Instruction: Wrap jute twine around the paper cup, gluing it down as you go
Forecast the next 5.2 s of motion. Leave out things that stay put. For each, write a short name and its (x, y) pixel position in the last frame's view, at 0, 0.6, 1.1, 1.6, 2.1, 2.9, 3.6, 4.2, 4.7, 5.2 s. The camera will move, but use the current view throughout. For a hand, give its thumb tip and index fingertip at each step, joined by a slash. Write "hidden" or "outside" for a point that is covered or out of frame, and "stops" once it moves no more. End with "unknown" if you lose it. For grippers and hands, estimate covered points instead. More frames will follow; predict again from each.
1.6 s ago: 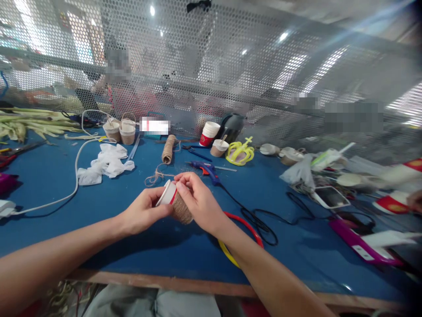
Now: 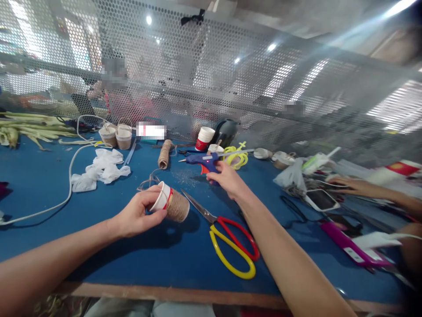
blue hot glue gun: (204, 161) (205, 192) (202, 196) (203, 196) (203, 196) (204, 198) (203, 204) (205, 198) (204, 204) (207, 199)
left hand: (167, 210)/(168, 216) (165, 202)/(170, 202) (165, 202)/(169, 202) (165, 203)/(170, 203) (165, 203)/(171, 204) (164, 205)/(172, 202) (165, 202)/(170, 204) (165, 205)/(172, 204) (165, 203)/(171, 206) (164, 207)/(168, 211)
right hand: (206, 173)/(206, 168) (197, 202)/(209, 215) (196, 205)/(196, 207) (197, 203)/(195, 204) (199, 204)/(197, 208) (200, 205)/(197, 207) (199, 209)/(195, 212) (201, 205)/(197, 208) (200, 208)/(195, 212) (203, 207)/(197, 208)

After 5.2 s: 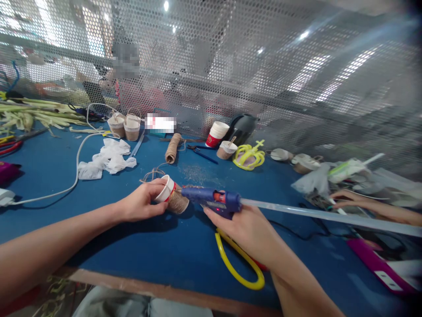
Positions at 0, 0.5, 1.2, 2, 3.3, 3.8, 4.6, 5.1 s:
blue hot glue gun: (215, 199) (214, 198) (216, 198) (216, 199) (216, 193) (217, 194) (218, 196) (223, 187)
left hand: (168, 203)/(172, 208) (166, 207)/(164, 212) stops
right hand: (211, 208)/(203, 208) (208, 207)/(208, 215) (210, 208)/(210, 218) (209, 209)/(211, 219) (207, 203)/(209, 209) (209, 205)/(209, 210) (210, 206)/(209, 212) (213, 202)/(215, 205)

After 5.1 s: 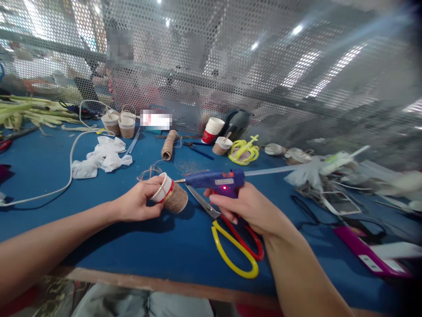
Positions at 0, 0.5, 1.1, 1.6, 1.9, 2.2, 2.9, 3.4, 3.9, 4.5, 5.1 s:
twine-wrapped paper cup: (171, 194) (170, 189) (172, 194) (174, 197) (175, 200) (176, 202) (176, 202) (178, 206) (177, 201) (174, 185) (171, 187)
blue hot glue gun: (219, 181) (214, 163) (209, 165) (201, 167) stops
loose strand of jute twine: (152, 170) (152, 170) (152, 170) (171, 166) (180, 172) (181, 172) (182, 176) (181, 177) (172, 172) (175, 167) (173, 169)
left hand: (164, 203)/(160, 210) (161, 199)/(159, 206) (162, 204)/(160, 210) (165, 205)/(169, 202) (167, 208)/(172, 203) (167, 210)/(171, 208) (167, 210)/(170, 212) (167, 214)/(172, 218) (164, 211)/(170, 213) (168, 198)/(172, 191) (166, 194)/(171, 192)
right hand: (209, 196)/(211, 199) (208, 165)/(213, 173) (173, 170)/(176, 171) (174, 172)/(174, 172) (183, 175)/(185, 177) (183, 177)/(183, 179) (186, 180)/(187, 183) (182, 185)/(183, 187) (182, 176)/(176, 185) (170, 198)/(175, 173) (166, 204)/(171, 175)

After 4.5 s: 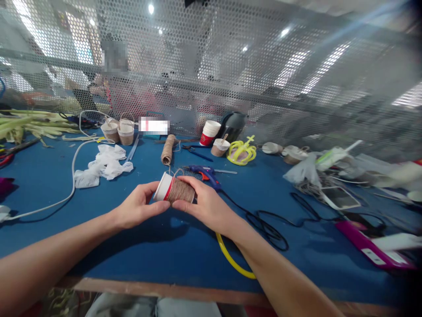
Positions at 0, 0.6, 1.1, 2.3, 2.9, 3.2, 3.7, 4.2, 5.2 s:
twine-wrapped paper cup: (175, 190) (172, 192) (179, 215) (178, 204) (174, 201) (173, 200) (172, 200) (174, 202) (174, 204)
blue hot glue gun: (205, 173) (205, 173) (205, 173) (207, 163) (214, 196) (212, 199) (210, 205) (212, 201) (214, 200)
loose strand of jute twine: (175, 173) (173, 175) (160, 177) (154, 181) stops
left hand: (170, 203)/(173, 196) (168, 199)/(173, 197) (173, 221)/(173, 227) (171, 213)/(174, 217) (173, 205)/(177, 203) (173, 206)/(177, 201) (172, 206)/(178, 201) (169, 208)/(178, 201) (167, 210)/(171, 213)
right hand: (172, 203)/(176, 178) (168, 209)/(171, 180) (158, 175)/(151, 171) (210, 176)/(210, 170) (206, 207)/(215, 218) (206, 209)/(213, 222) (208, 211)/(204, 215) (207, 210)/(209, 216) (211, 208)/(212, 220)

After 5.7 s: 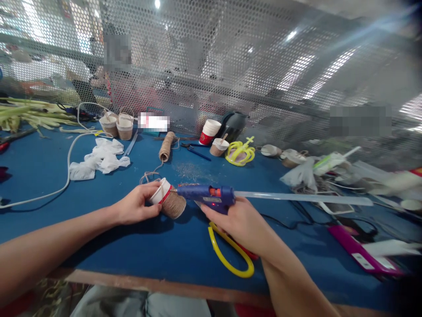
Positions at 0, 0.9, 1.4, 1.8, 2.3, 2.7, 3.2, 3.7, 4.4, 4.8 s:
twine-wrapped paper cup: (169, 199) (169, 199) (168, 198) (167, 197) (170, 200) (170, 201) (173, 208) (174, 207) (175, 210) (176, 211)
blue hot glue gun: (210, 195) (210, 191) (208, 200) (204, 206) (207, 189) (208, 167) (206, 169) (201, 173) stops
loose strand of jute twine: (150, 174) (150, 174) (150, 174) (150, 174) (150, 174) (150, 174) (150, 174) (162, 176) (182, 182) (180, 180)
left hand: (162, 206)/(164, 211) (163, 206)/(163, 211) (162, 205)/(168, 208) (162, 204)/(166, 207) (162, 207)/(162, 212) (162, 208)/(163, 213) (164, 217)/(168, 223) (163, 216)/(168, 219) (166, 216)/(178, 205) (167, 217)/(173, 215)
right hand: (205, 204)/(211, 219) (204, 200)/(208, 211) (203, 208)/(207, 220) (201, 213)/(202, 220) (201, 199)/(211, 211) (205, 171)/(209, 179) (180, 166)/(182, 176) (170, 177)/(170, 181) (188, 180)/(188, 175) (186, 182)/(184, 177)

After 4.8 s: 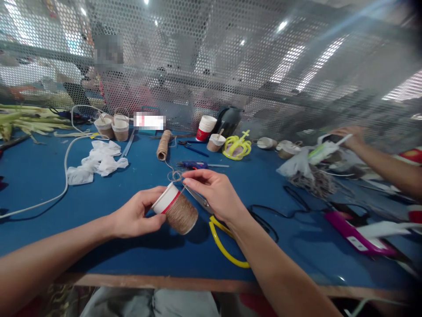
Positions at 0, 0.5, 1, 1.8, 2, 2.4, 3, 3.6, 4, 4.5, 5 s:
twine-wrapped paper cup: (177, 209) (177, 209) (174, 197) (170, 189) (169, 191) (166, 191) (166, 192) (178, 207) (187, 261) (181, 202) (175, 195)
loose strand of jute twine: (179, 179) (175, 178) (164, 169) (161, 168) (160, 168) (158, 168) (157, 170) (170, 177) (156, 176) (131, 187) (131, 187)
left hand: (168, 216)/(174, 213) (166, 219)/(173, 218) (164, 209)/(171, 208) (172, 192)/(170, 186) (167, 189)/(168, 188) (167, 193)/(170, 191) (166, 193)/(170, 192) (178, 213)/(181, 212) (184, 260)/(178, 264) (173, 206)/(178, 208) (171, 200)/(175, 203)
right hand: (185, 180)/(183, 175) (179, 184)/(176, 181) (175, 206)/(171, 174) (164, 209)/(170, 168) (166, 210)/(168, 168) (165, 210)/(164, 172) (164, 213)/(161, 175) (188, 162)/(169, 172) (141, 128)/(135, 144) (190, 157)/(191, 161) (202, 170)/(203, 165)

